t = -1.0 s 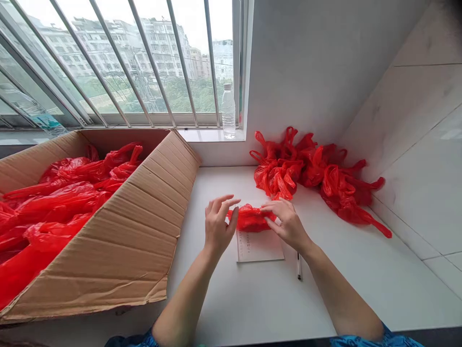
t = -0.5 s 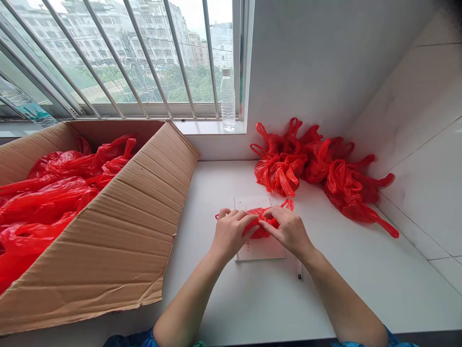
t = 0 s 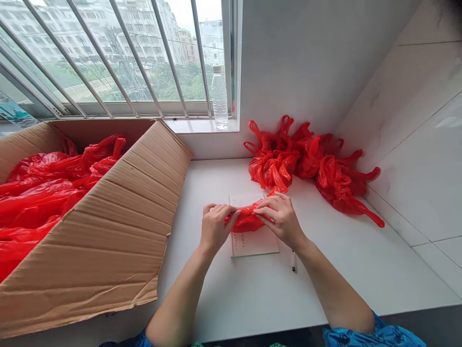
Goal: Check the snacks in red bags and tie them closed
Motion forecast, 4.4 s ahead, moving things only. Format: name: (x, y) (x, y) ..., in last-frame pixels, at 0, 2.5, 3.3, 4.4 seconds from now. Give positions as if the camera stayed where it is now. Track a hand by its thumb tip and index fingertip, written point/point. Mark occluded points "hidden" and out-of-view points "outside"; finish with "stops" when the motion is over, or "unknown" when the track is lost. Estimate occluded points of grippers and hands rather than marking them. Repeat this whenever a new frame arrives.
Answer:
red plastic bag of snacks: (247, 220) (250, 236) (251, 234) (253, 230)
left hand: (237, 211)/(236, 217) (254, 242)/(248, 234) (236, 226)/(238, 227) (199, 225)/(200, 213)
right hand: (259, 212)/(255, 213) (254, 243)/(256, 230) (262, 227)/(260, 220) unknown

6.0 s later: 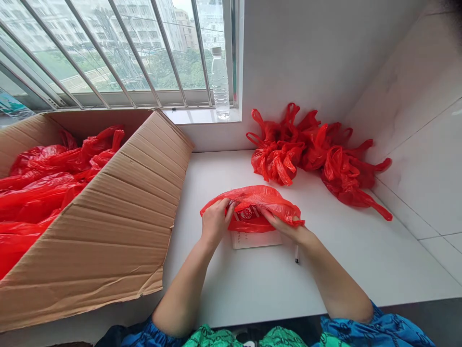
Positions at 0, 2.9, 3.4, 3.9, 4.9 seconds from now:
left hand: (234, 203)/(231, 213) (241, 209)/(240, 209) (245, 208)/(243, 199) (243, 205)/(243, 203) (244, 213)/(246, 207)

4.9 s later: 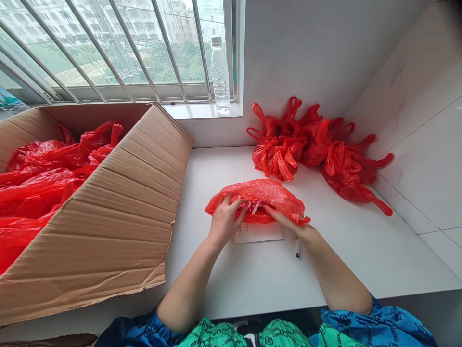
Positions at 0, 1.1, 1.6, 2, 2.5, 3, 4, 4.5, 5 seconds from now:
left hand: (245, 208)/(247, 202) (257, 216)/(253, 203) (239, 202)/(242, 193) (244, 204)/(249, 200) (250, 209)/(251, 200) (246, 205)/(248, 204) (246, 202)/(245, 209) (244, 203)/(244, 195) (245, 206)/(246, 200)
right hand: (282, 201)/(267, 204) (256, 204)/(254, 202) unknown

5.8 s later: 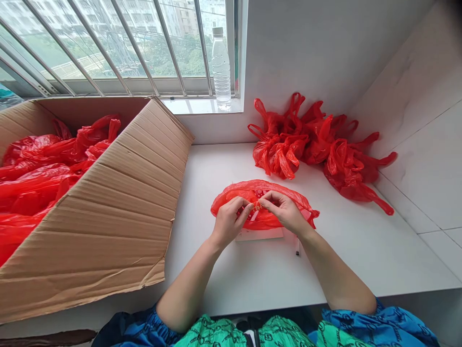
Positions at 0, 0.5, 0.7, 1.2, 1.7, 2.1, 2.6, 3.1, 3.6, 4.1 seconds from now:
left hand: (252, 205)/(250, 213) (252, 205)/(248, 216) (253, 207)/(249, 219) (246, 199)/(241, 210) (247, 201)/(248, 201) (251, 205)/(251, 202) (251, 206)/(251, 208) (244, 202)/(246, 195) (242, 201)/(242, 183) (242, 203)/(244, 184)
right hand: (260, 200)/(261, 206) (257, 200)/(255, 200) (258, 201)/(252, 199) (256, 205)/(254, 208) (257, 204)/(255, 206) (255, 207)/(253, 205) (256, 207)/(256, 210) (265, 196)/(258, 196) unknown

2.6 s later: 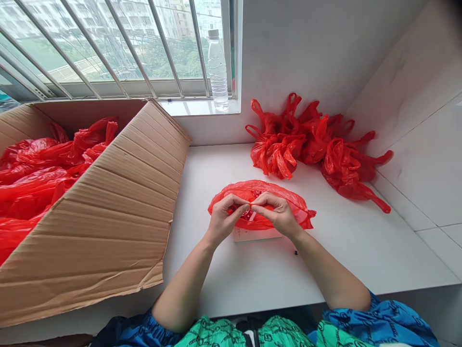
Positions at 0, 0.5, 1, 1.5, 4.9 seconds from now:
left hand: (249, 206)/(249, 209) (242, 202)/(244, 196) (239, 201)/(239, 183) (240, 204)/(241, 184) (244, 204)/(245, 198)
right hand: (253, 207)/(254, 210) (263, 196)/(256, 196) unknown

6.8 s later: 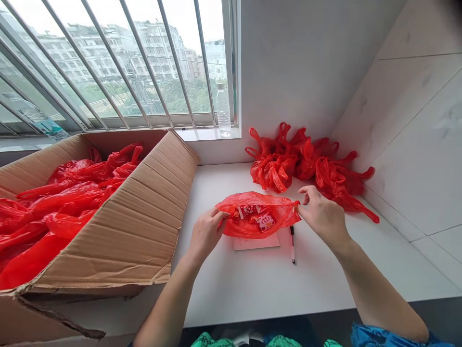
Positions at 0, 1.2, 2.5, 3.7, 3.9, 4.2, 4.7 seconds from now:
red plastic bag of snacks: (256, 214) (245, 197) (254, 210) (252, 227) stops
left hand: (226, 219)/(230, 218) (211, 167)/(216, 163) (253, 191)/(259, 180) (254, 215)/(249, 199) (250, 215)/(246, 202) stops
right hand: (297, 203)/(300, 199) (252, 184)/(262, 150) (259, 189)/(248, 186) (250, 225)/(252, 196) (249, 225)/(250, 200) (249, 227)/(249, 202) (249, 228)/(248, 206)

